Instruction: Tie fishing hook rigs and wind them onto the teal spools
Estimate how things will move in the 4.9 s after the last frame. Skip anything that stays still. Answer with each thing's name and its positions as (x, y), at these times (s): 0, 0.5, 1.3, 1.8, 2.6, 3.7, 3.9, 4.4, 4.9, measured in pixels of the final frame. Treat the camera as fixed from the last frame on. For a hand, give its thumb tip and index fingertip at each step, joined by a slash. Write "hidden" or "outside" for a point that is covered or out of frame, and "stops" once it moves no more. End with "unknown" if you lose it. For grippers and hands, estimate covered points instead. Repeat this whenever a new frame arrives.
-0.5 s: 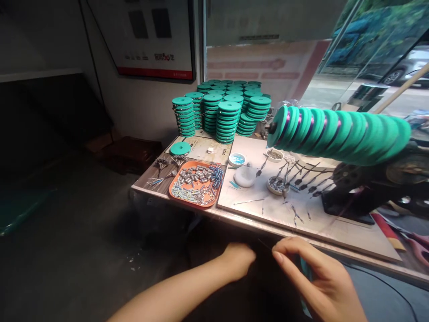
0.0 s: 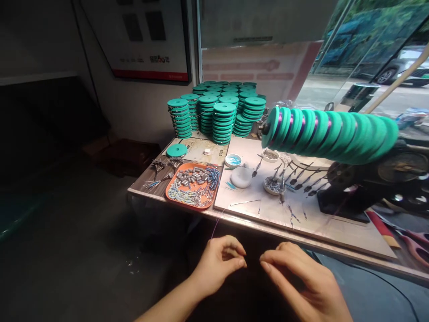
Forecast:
left hand: (249, 263)/(249, 257) (237, 267)/(235, 271) (235, 267)/(233, 268) (231, 268)/(231, 270) (228, 268)/(230, 270) (224, 266)/(228, 273) (222, 266)/(228, 272) (220, 264)/(229, 276) (219, 261)/(227, 271)
right hand: (270, 268)/(264, 269) (252, 275)/(245, 275) (245, 269)/(238, 272) (243, 266)/(234, 274) (239, 263)/(233, 274) (239, 263)/(233, 276) (238, 262)/(232, 275) (235, 263)/(230, 275) (238, 257)/(229, 258)

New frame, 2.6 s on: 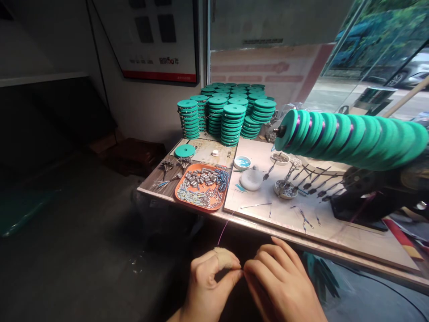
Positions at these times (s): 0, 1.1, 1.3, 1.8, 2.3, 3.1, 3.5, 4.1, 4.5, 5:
thin pink fishing line: (222, 234) (223, 234) (223, 234) (222, 233) (223, 232) (242, 248) stops
left hand: (240, 270)/(242, 272) (235, 267)/(241, 274) (234, 267)/(241, 274) (232, 265)/(242, 277) (231, 262)/(239, 272) (237, 253)/(241, 248) (239, 252)/(242, 259) (240, 254)/(243, 258) (239, 252)/(243, 256) (237, 251)/(241, 258)
right hand: (255, 265)/(247, 276) (254, 265)/(246, 278) (253, 264)/(246, 277) (250, 264)/(243, 276) (253, 259)/(242, 259) (255, 245)/(247, 254) (257, 248)/(246, 256) (253, 247)/(246, 257) (250, 247)/(245, 254) (250, 246)/(246, 253)

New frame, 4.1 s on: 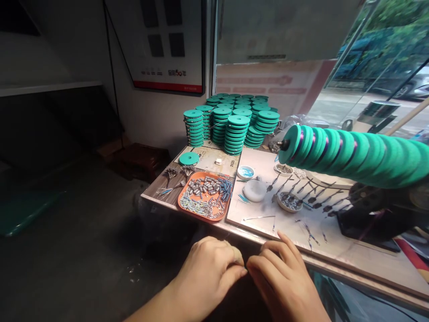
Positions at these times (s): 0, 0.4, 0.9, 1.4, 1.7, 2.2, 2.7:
right hand: (257, 263)/(249, 273) (254, 262)/(248, 269) (254, 261)/(249, 268) (255, 261)/(247, 269) (252, 259)/(246, 269) (254, 258)/(252, 264) (250, 254)/(247, 265)

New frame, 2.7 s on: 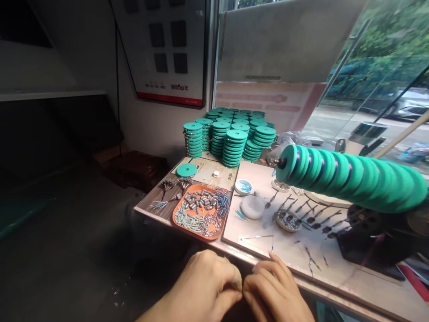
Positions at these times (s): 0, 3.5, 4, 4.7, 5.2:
thin pink fishing line: (243, 292) hidden hidden (252, 286) (252, 276)

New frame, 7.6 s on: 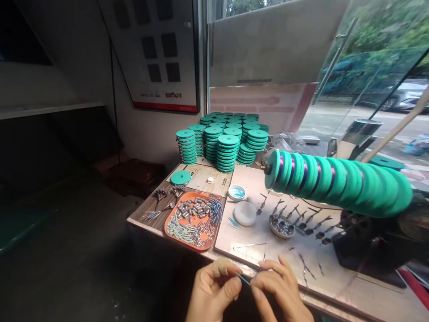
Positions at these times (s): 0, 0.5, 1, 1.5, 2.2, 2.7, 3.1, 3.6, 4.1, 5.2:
thin pink fishing line: (249, 283) (277, 271) (254, 272) (252, 269) (253, 277) (252, 276) (255, 280) (253, 281) (253, 281) (255, 284)
small metal rig fitting: hidden hidden hidden hidden (279, 224) (289, 233) (259, 280) (255, 281) (254, 281) (256, 283)
left hand: (240, 279)/(238, 276) (253, 276)/(253, 279) (248, 281)/(247, 285) (247, 280)/(245, 283) (251, 275)/(249, 278) (250, 274)/(249, 277) (253, 281)/(253, 286) (255, 281)/(256, 289) (253, 283)/(254, 289) (250, 283)/(256, 290)
right hand: (256, 285)/(255, 296) (329, 278)/(321, 271) (272, 262)/(263, 267) (270, 257)/(261, 260) (286, 228)/(283, 224) (295, 241)/(288, 234) (262, 279)/(262, 290) (258, 281)/(259, 293) (257, 282)/(258, 294) (259, 289)/(261, 296)

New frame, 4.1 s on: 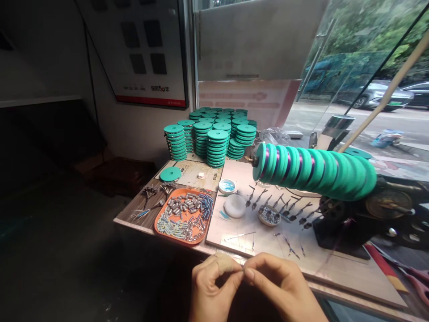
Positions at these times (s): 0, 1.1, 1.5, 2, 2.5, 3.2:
left hand: (242, 272)/(244, 277) (240, 272)/(246, 278) (240, 272)/(244, 284) (242, 273)/(244, 289) (244, 272)/(243, 283) (243, 273)/(244, 283)

